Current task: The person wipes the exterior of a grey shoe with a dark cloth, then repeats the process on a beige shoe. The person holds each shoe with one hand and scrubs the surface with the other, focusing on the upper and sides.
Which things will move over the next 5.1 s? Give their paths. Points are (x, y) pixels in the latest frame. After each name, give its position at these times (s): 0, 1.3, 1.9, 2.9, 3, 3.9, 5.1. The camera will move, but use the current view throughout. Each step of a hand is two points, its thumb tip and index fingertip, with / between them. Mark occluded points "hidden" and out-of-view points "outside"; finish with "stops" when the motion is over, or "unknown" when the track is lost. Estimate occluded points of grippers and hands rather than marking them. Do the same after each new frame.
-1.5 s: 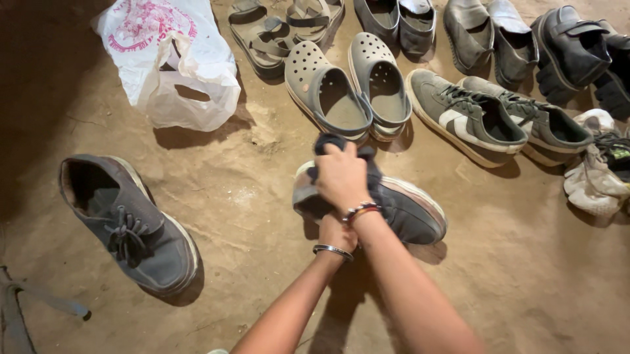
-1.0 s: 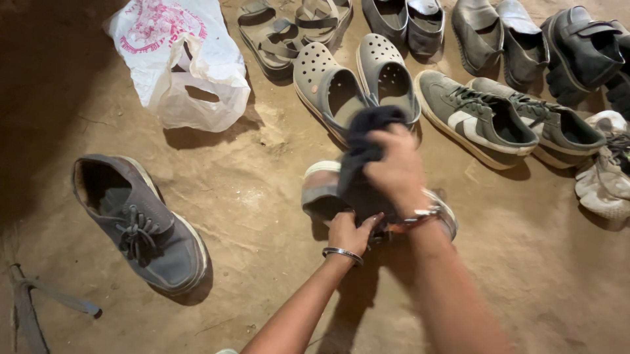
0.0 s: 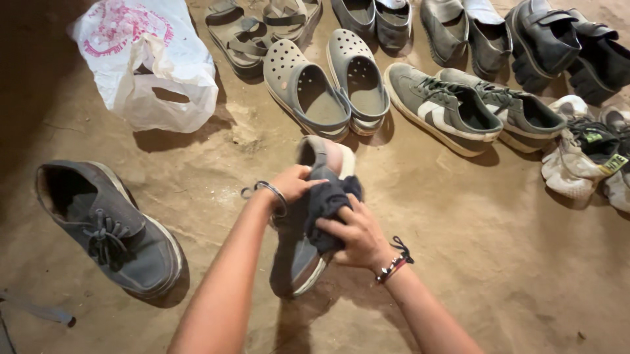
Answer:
grey lace-up shoe: (311, 216) (314, 229) (315, 211) (299, 212) stops
dark cloth: (331, 208) (378, 147) (409, 146) (369, 174) (379, 162) (369, 171) (363, 170)
left hand: (324, 185)/(319, 186) (335, 205)/(328, 184) (336, 190)/(329, 190) (332, 202)/(331, 197) (331, 208)/(331, 202) (332, 201)/(331, 191) (327, 199)/(337, 193)
right hand: (334, 240)/(323, 216) (371, 150)/(363, 137) (406, 162)/(404, 140) (368, 201)/(358, 179) (380, 171)/(374, 156) (374, 193)/(364, 171) (360, 178)/(358, 157)

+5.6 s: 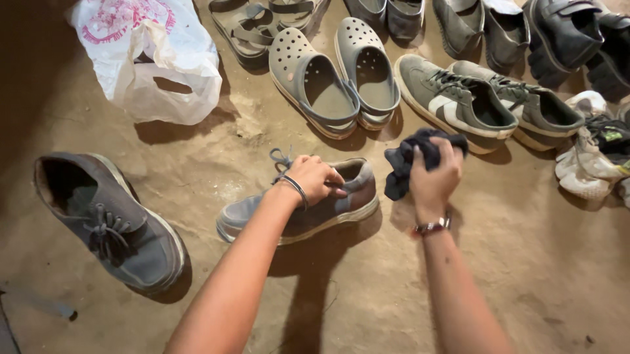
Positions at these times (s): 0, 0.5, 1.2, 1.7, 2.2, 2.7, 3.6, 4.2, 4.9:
grey lace-up shoe: (301, 204) (297, 200) (297, 197) (297, 198) (304, 200) (300, 197) (305, 200) (316, 202) (310, 203)
dark cloth: (417, 159) (361, 169) (384, 191) (386, 193) (405, 178) (327, 194) (324, 204) (309, 235) (351, 178)
left hand: (341, 195)/(340, 186) (332, 178)/(334, 165) (335, 183)/(331, 167) (338, 188)/(334, 172) (339, 180)/(328, 178) (321, 153)/(306, 163) (333, 163)/(313, 167) (319, 181)/(315, 175) (316, 199)/(314, 172)
right hand: (416, 153)/(426, 145) (354, 189)/(352, 166) (374, 196)/(370, 179) (379, 183)/(376, 165) (405, 171)/(404, 153) (325, 224)/(315, 199) (327, 223)/(314, 206) (315, 265)/(299, 254) (335, 193)/(342, 171)

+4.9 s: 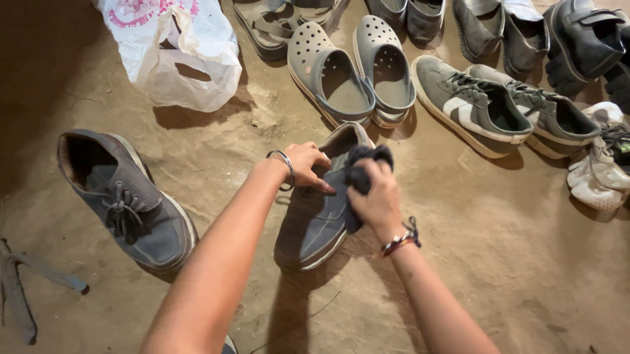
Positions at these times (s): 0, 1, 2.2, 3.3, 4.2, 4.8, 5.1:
grey lace-up shoe: (322, 198) (318, 185) (338, 184) (334, 181) (326, 183) stops
dark cloth: (365, 174) (299, 247) (415, 174) (372, 191) (383, 197) (365, 170) (431, 191)
left hand: (329, 194)/(328, 167) (303, 178)/(300, 156) (344, 162)/(321, 166) (337, 165)/(320, 171) (329, 175)/(308, 186) (323, 176)/(303, 192) (329, 171)/(310, 182)
right hand: (349, 188)/(357, 167) (318, 277)/(296, 257) (415, 172)/(416, 147) (384, 213)/(368, 197) (388, 213)/(379, 200) (372, 188)/(358, 171) (434, 201)/(420, 182)

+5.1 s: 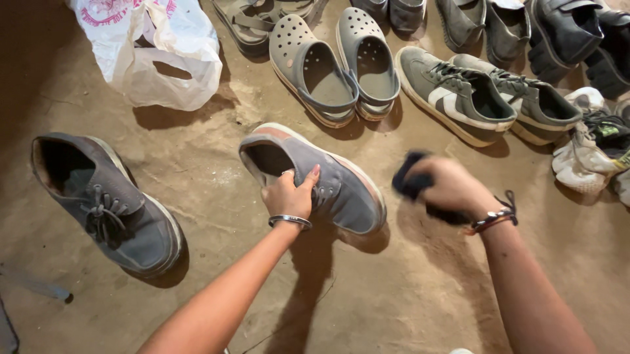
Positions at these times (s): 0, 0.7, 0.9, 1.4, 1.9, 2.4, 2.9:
dark cloth: (420, 184) (374, 171) (403, 183) (372, 167) (359, 169) (408, 192) (374, 169)
left hand: (318, 167)/(299, 180) (320, 175)/(314, 197) (320, 176)/(314, 198) (323, 175)/(316, 195) (319, 176)/(313, 190) stops
right hand: (424, 194)/(409, 175) (357, 195)/(356, 163) (385, 186)/(396, 168) (362, 187)/(357, 162) (339, 183)/(334, 152) (391, 197)/(394, 182) (357, 187)/(356, 157)

